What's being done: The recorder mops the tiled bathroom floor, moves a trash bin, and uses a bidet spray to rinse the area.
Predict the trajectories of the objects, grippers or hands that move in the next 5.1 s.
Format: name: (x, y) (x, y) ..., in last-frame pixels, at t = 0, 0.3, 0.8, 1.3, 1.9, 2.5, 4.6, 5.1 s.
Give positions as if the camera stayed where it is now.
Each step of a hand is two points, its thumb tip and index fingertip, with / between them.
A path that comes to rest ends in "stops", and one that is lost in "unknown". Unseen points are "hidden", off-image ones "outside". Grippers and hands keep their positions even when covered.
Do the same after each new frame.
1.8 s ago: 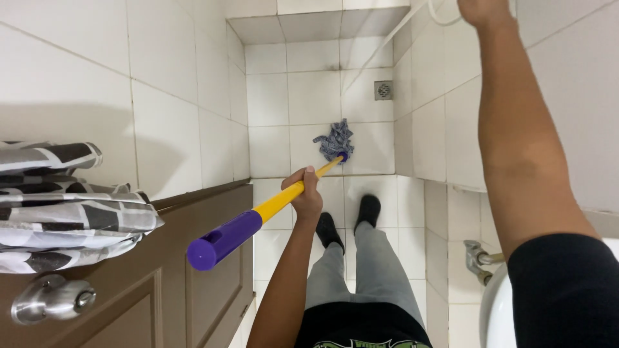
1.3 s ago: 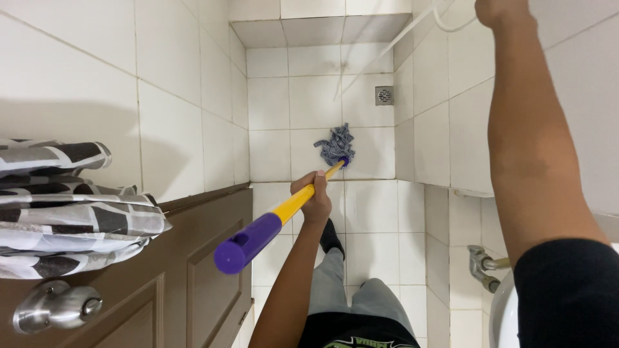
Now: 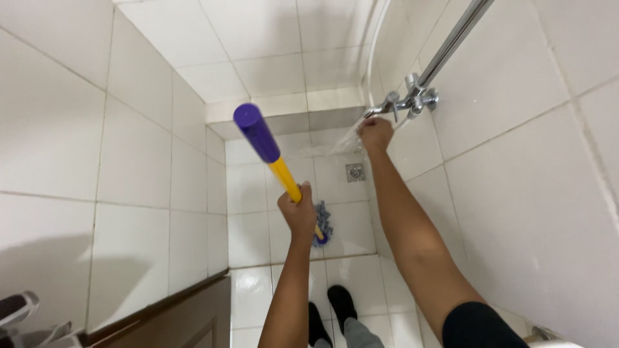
yellow-handled string mop: (295, 193) (275, 220) (242, 283) (260, 308) (317, 312) outside (363, 343) outside
left hand: (306, 182)/(308, 198) (288, 206)/(289, 226) (251, 261)/(258, 276) (273, 279)/(278, 290) (332, 263)/(325, 267) outside outside outside
right hand: (363, 127)/(362, 125) (396, 134)/(405, 115) (373, 94)/(380, 93) unknown

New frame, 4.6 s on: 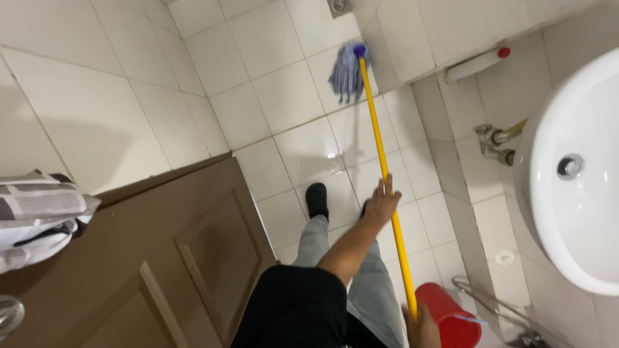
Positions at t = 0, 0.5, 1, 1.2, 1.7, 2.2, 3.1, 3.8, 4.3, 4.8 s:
yellow-handled string mop: (383, 166) (383, 178) (300, 199) (280, 185) (244, 108) (287, 100) (241, 87) (326, 99) (308, 100) (292, 70)
left hand: (393, 200)/(395, 194) (399, 209)/(395, 198) (323, 214)/(315, 205) (308, 204)/(294, 189) (278, 145)/(265, 132) (332, 157)/(319, 152) (282, 124)/(282, 129) (348, 134)/(344, 140) (341, 151)/(339, 158) (312, 102)/(305, 102)

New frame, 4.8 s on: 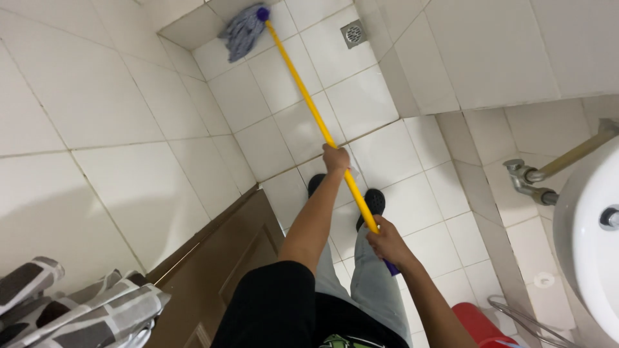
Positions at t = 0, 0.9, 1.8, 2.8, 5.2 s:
yellow-handled string mop: (321, 126) (377, 118) (374, 140) (370, 146) (301, 135)
left hand: (340, 148)/(334, 148) (388, 146)/(380, 145) (388, 166)/(386, 177) (376, 176)/(385, 191) (297, 139)/(316, 155)
right hand: (367, 236)/(365, 227) (393, 250)/(395, 240) (389, 291)/(399, 286) (401, 317)/(418, 303) (415, 316)/(427, 308)

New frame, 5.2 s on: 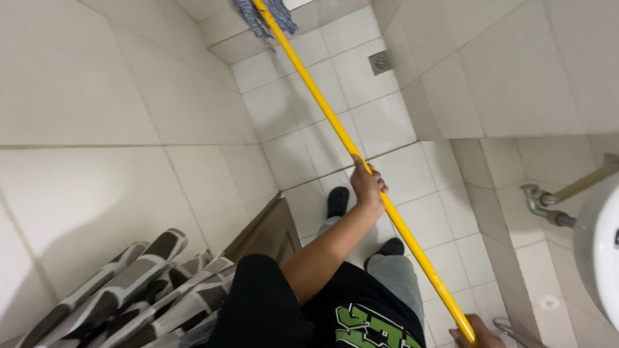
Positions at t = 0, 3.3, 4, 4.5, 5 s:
yellow-handled string mop: (352, 150) (457, 262) (465, 284) (451, 285) (472, 308)
left hand: (355, 154)/(370, 168) (481, 310)/(465, 298) (439, 307)/(432, 300) (473, 335)/(471, 337) (475, 324)/(469, 317)
right hand: (447, 320)/(457, 313) outside outside outside outside

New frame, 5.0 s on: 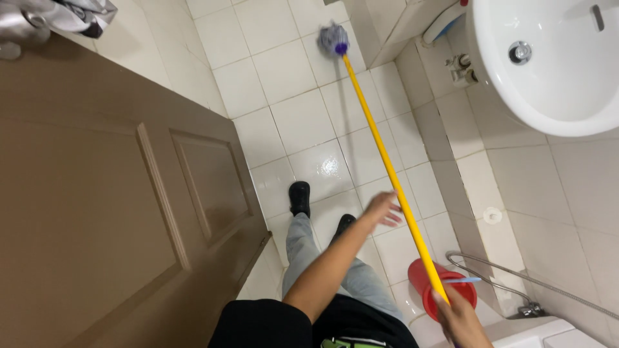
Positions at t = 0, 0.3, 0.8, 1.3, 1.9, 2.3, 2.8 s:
yellow-handled string mop: (389, 169) (370, 178) (367, 123) (318, 149) (395, 167) (384, 117) (359, 74)
left hand: (396, 193)/(394, 198) (396, 220)/(393, 222) (359, 166)/(361, 173) (344, 167)/(332, 163) (417, 200)/(391, 185) (403, 154)/(382, 147) (351, 137)/(349, 146)
right hand: (433, 291)/(428, 286) (407, 275)/(404, 274) (393, 221)/(400, 214) (384, 240)/(382, 230) (443, 269)/(441, 259) (401, 186)/(402, 182) (368, 141)/(372, 140)

